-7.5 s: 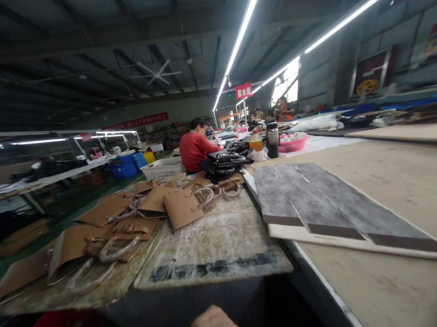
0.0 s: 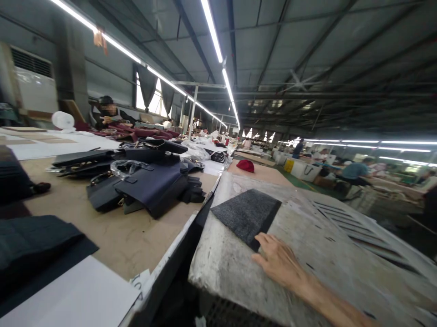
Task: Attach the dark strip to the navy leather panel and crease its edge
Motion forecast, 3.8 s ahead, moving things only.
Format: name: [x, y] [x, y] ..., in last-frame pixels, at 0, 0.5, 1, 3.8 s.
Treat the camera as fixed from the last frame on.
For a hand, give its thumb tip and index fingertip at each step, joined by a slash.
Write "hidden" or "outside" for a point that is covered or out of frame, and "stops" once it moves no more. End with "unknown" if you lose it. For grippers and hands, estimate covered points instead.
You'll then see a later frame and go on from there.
right hand: [256, 250]/[256, 242] [254, 242]/[255, 247] [251, 238]/[256, 245] unknown

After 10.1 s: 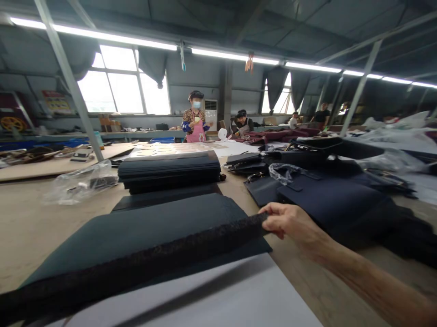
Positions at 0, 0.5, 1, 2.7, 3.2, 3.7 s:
dark strip with speckled band: [137, 265] [133, 233] [158, 225] hidden outside outside
navy leather panel: [140, 238] [140, 238] [155, 235] hidden outside outside
right hand: [266, 224]/[261, 221] [233, 205]/[233, 200] [223, 221]/[222, 226] unknown

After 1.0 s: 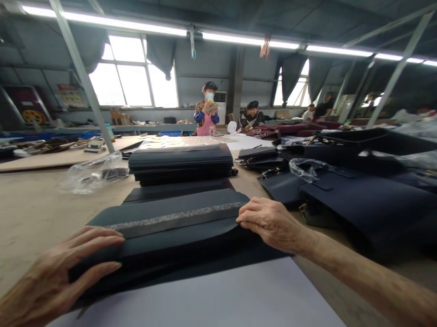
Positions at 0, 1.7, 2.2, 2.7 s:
dark strip with speckled band: [171, 222] hidden outside outside
navy leather panel: [167, 232] hidden outside outside

